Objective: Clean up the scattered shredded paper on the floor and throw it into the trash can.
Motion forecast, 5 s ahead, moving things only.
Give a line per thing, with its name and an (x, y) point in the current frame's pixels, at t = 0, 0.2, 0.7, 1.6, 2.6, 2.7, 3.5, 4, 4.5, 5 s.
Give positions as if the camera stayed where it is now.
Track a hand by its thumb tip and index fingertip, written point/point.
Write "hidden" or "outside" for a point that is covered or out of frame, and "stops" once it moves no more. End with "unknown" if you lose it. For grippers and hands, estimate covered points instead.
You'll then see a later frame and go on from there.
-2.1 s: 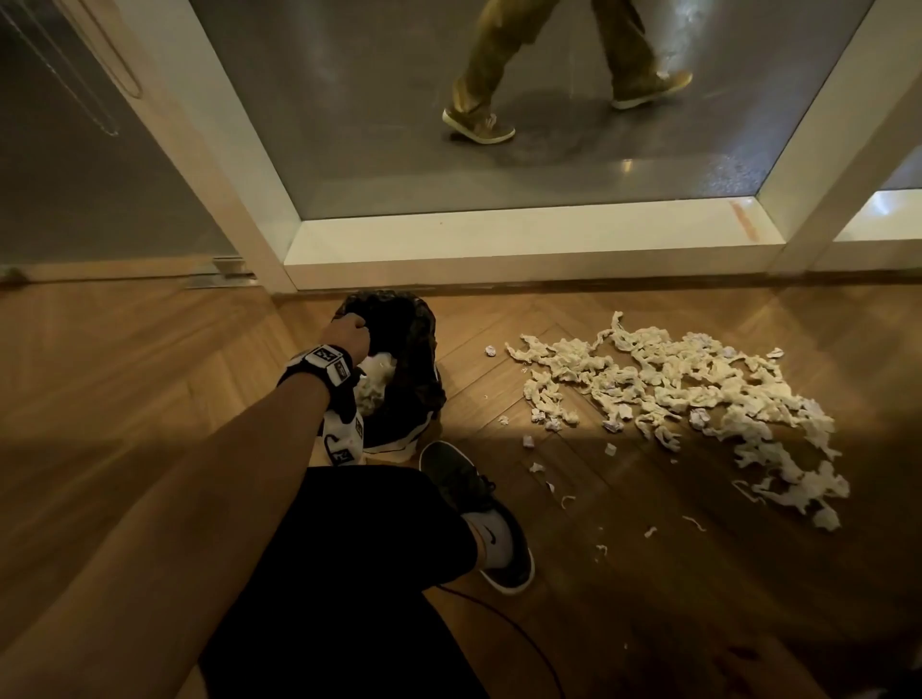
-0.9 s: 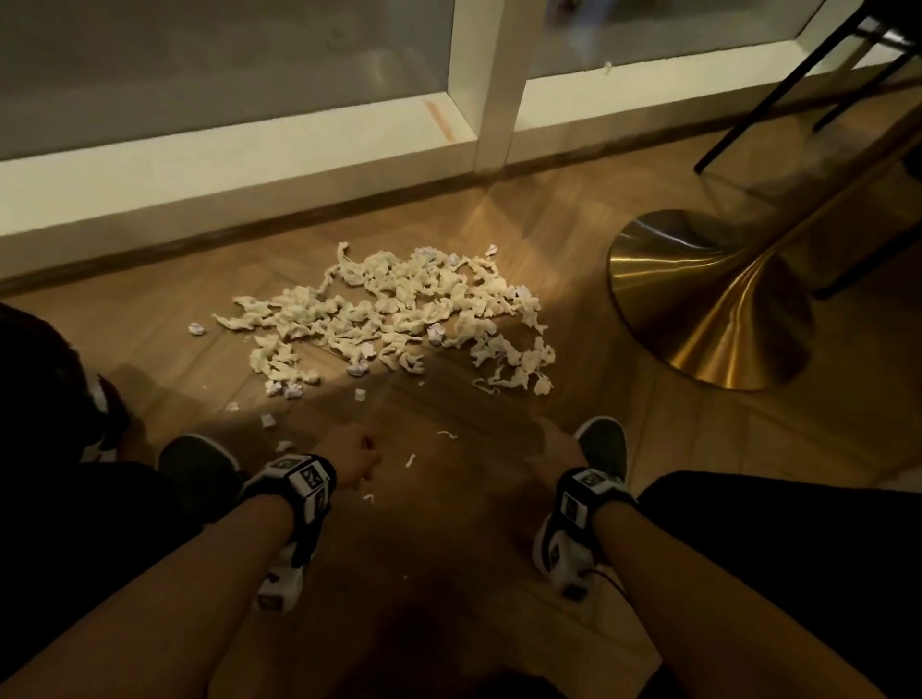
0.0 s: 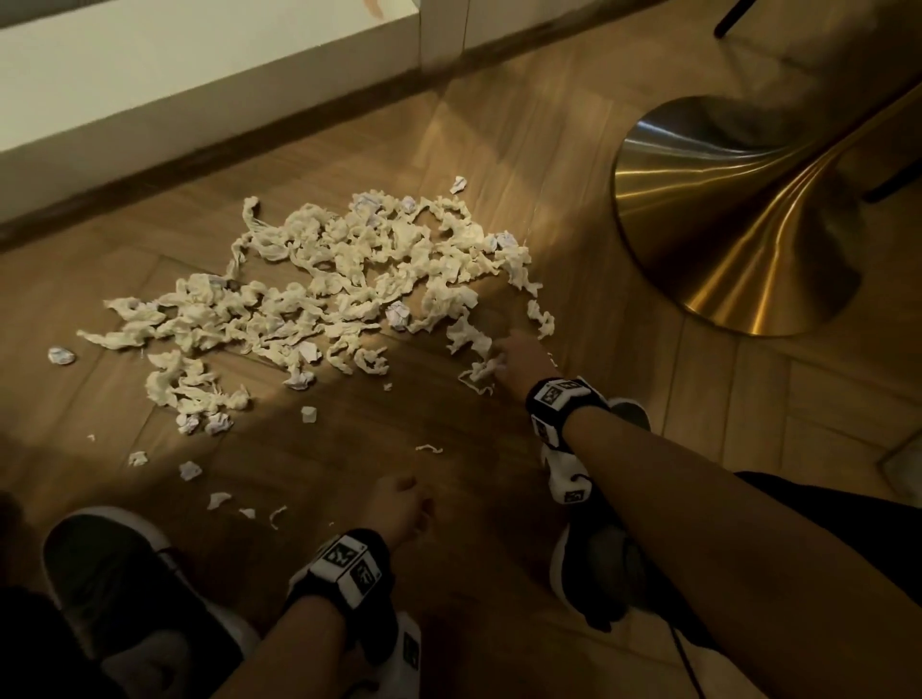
bunch of shredded paper: (493, 363) (480, 372) (378, 573) (375, 626) (376, 662) (379, 659) hidden hidden (373, 635) (337, 638)
left hand: (424, 491)/(430, 503) (412, 475)/(419, 491) (361, 523)/(411, 529) (383, 588)/(415, 604) (387, 610)/(415, 625) (392, 617)/(420, 614) (399, 590)/(407, 644) (375, 617)/(399, 635) (356, 564)/(419, 569) (341, 554)/(371, 571)
right hand: (500, 362)/(490, 358) (478, 382)/(482, 375) (385, 591)/(382, 600) (370, 665)/(367, 627) (378, 669)/(367, 672) (383, 665)/(372, 662) (375, 675)/(372, 626) (354, 679)/(355, 667) (354, 649)/(355, 653) outside/(317, 643)

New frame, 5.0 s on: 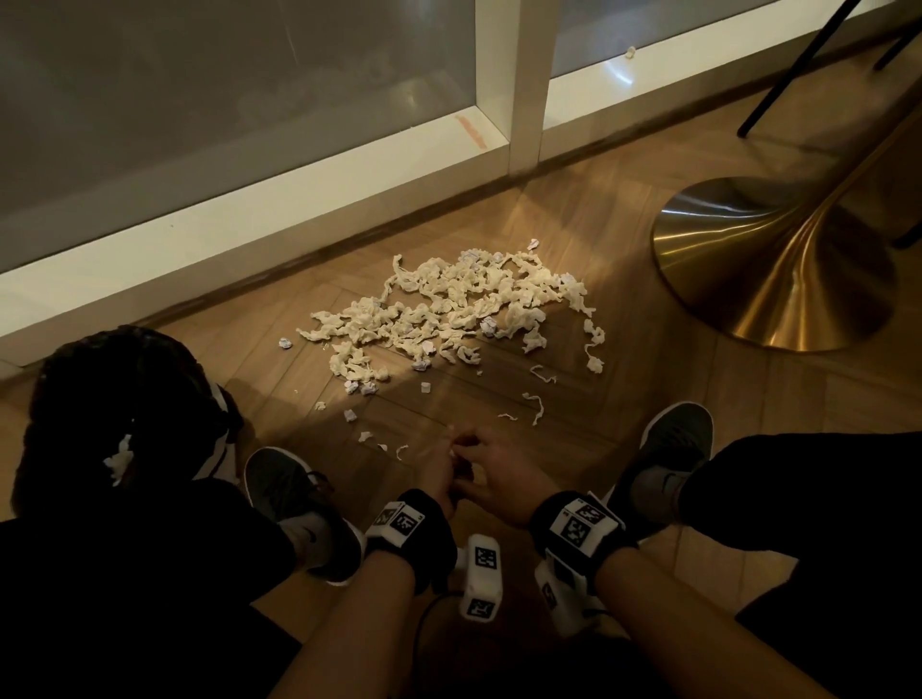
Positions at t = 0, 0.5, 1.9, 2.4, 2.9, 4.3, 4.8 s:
bunch of shredded paper: (408, 327) (408, 327) (408, 327) (408, 327) (410, 308) (368, 332) (402, 376)
left hand: (455, 428)/(472, 439) (272, 358)/(276, 387) (374, 452)/(376, 452) (457, 455)/(459, 457) (415, 310)/(407, 302) (377, 330)/(360, 325) (390, 349)/(399, 357)
right hand: (449, 481)/(444, 459) (508, 501)/(510, 490) (533, 499)/(539, 507) (531, 456)/(536, 422) (518, 453)/(542, 415) (524, 446)/(544, 415) (518, 402)/(526, 406)

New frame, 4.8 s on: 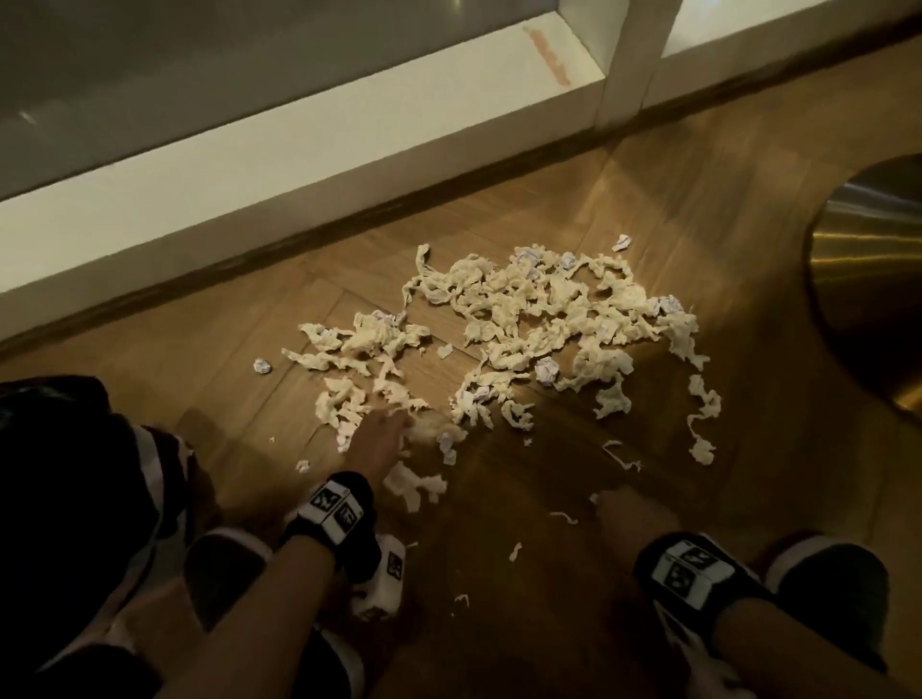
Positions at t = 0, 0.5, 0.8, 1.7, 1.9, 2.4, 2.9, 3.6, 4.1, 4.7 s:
bunch of shredded paper: (418, 458) (473, 505) (445, 500) outside outside outside outside outside outside outside
left hand: (402, 414)/(414, 428) (450, 461)/(460, 482) (427, 455)/(428, 468) outside outside (486, 686)/outside (500, 682)/outside outside (499, 696)/outside (514, 695)/outside
right hand: (588, 515)/(597, 511) (496, 369)/(493, 349) (511, 365)/(516, 356) outside outside outside outside outside/(498, 689) outside outside

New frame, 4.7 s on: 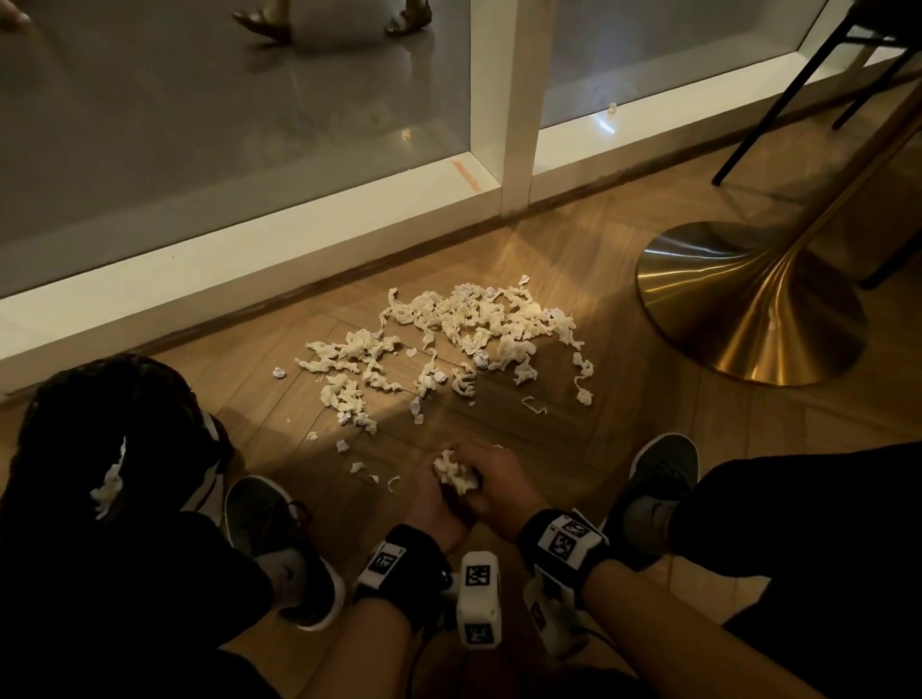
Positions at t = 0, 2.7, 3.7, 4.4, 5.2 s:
bunch of shredded paper: (455, 471) (439, 475) (430, 460) (382, 458) (50, 410)
left hand: (455, 456)/(488, 452) (431, 438)/(473, 449) (418, 427)/(437, 446) (372, 432)/(398, 441) (39, 374)/(54, 418)
right hand: (447, 482)/(447, 466) (449, 490)/(453, 490) (427, 476)/(450, 468) (369, 477)/(362, 479) unknown

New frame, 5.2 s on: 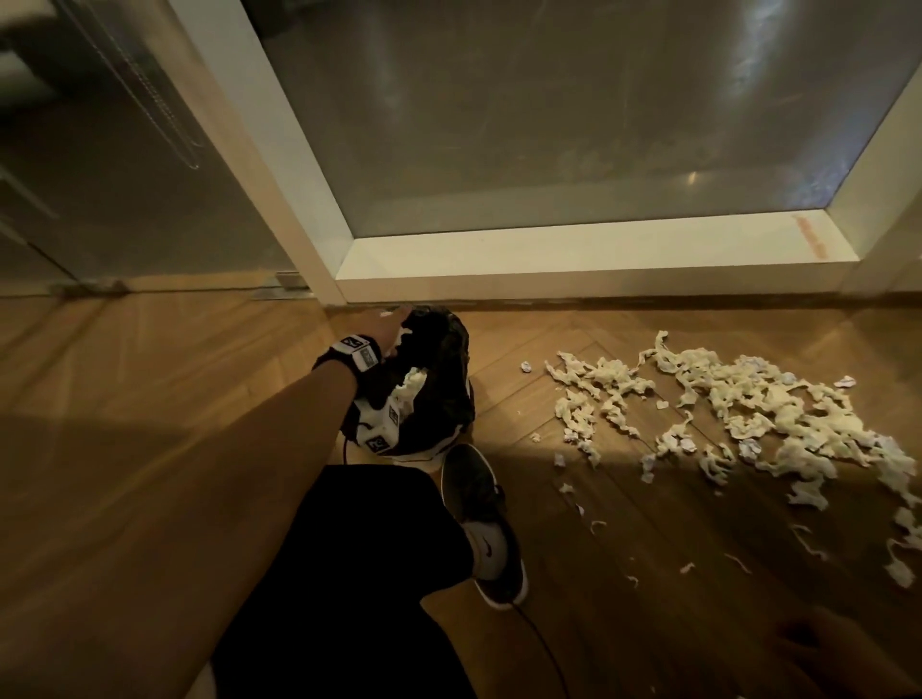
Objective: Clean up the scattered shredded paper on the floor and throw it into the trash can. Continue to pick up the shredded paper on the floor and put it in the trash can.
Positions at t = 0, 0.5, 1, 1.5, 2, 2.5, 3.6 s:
bunch of shredded paper: (402, 333) (411, 373) stops
bunch of shredded paper: (606, 375) (606, 375) (606, 375) (606, 375) (606, 375) (611, 378) (614, 492)
twisted paper strip: hidden hidden outside outside (693, 530) stops
left hand: (410, 305)/(403, 339) (410, 310)/(418, 324) (589, 421)/(575, 448) (631, 568)/(635, 582) (620, 451)/(619, 453) (621, 401)/(626, 377) (641, 469)/(629, 469)

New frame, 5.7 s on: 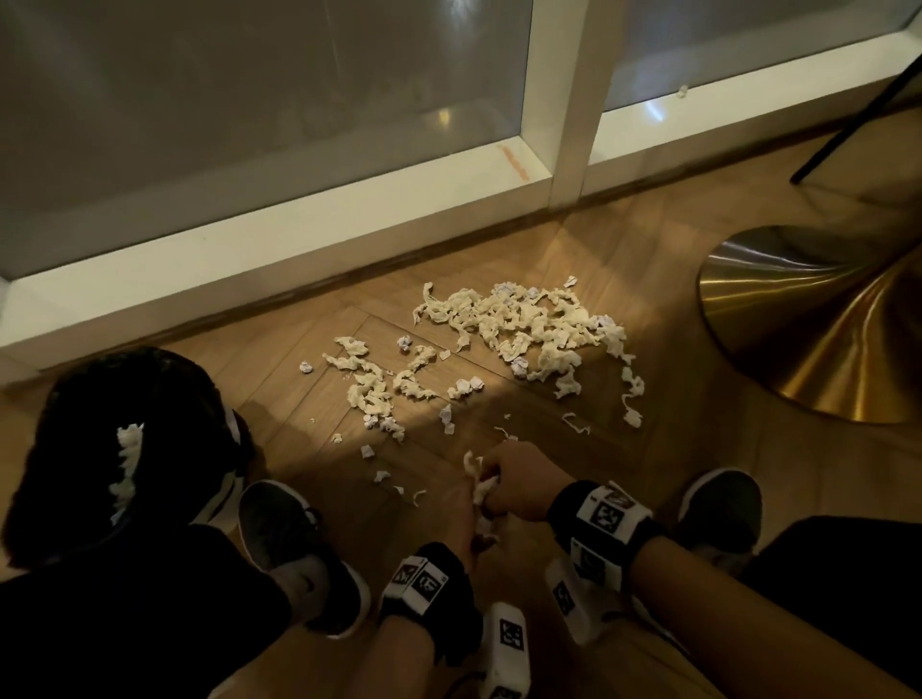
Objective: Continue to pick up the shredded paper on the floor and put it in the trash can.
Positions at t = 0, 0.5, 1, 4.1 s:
bunch of shredded paper: (481, 493) (457, 521) (452, 523) (466, 513)
left hand: (475, 485)/(487, 488) (454, 485)/(484, 495) (440, 495)/(467, 509) (464, 498)/(478, 501)
right hand: (483, 502)/(487, 497) (458, 545)/(453, 534) (470, 547)/(441, 523) (459, 529)/(455, 529)

